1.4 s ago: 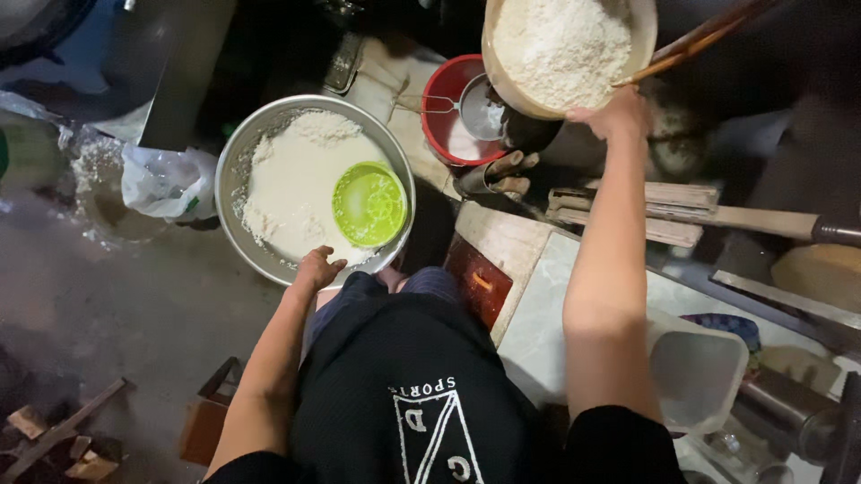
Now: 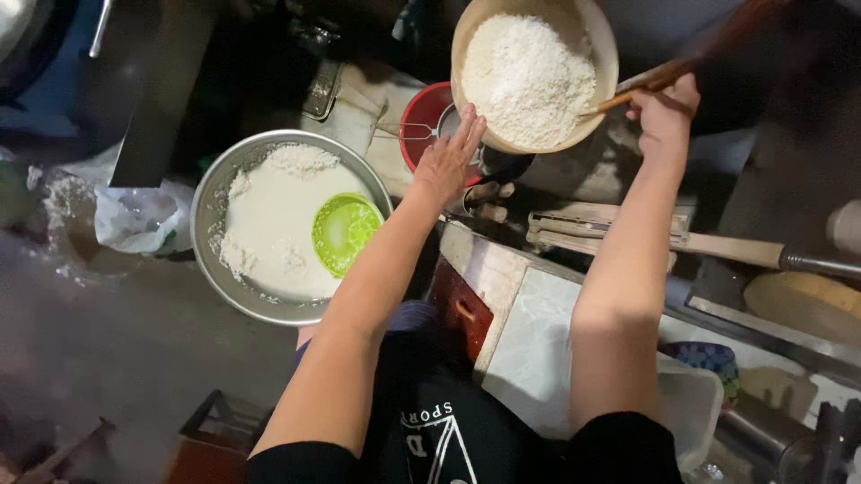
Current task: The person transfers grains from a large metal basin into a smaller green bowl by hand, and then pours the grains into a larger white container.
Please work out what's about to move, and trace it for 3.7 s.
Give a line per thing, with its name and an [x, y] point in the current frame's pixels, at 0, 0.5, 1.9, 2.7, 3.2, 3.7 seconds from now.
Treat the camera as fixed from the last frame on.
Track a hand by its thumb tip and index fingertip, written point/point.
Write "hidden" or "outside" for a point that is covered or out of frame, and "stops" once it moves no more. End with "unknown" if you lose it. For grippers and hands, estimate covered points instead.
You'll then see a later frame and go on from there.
brown wooden strainer frame: [679, 67] [696, 53] [663, 44] [703, 46] [695, 53] [683, 51]
left hand: [460, 165]/[484, 121] [458, 178]/[485, 122] [460, 172]/[484, 123] [469, 180]/[481, 124] [468, 183]/[480, 124] [461, 179]/[481, 120]
right hand: [634, 92]/[651, 77] [630, 78]/[657, 76] [582, 85]/[585, 86] [630, 71]/[652, 61] [630, 69]/[649, 70] [561, 134]/[600, 115]

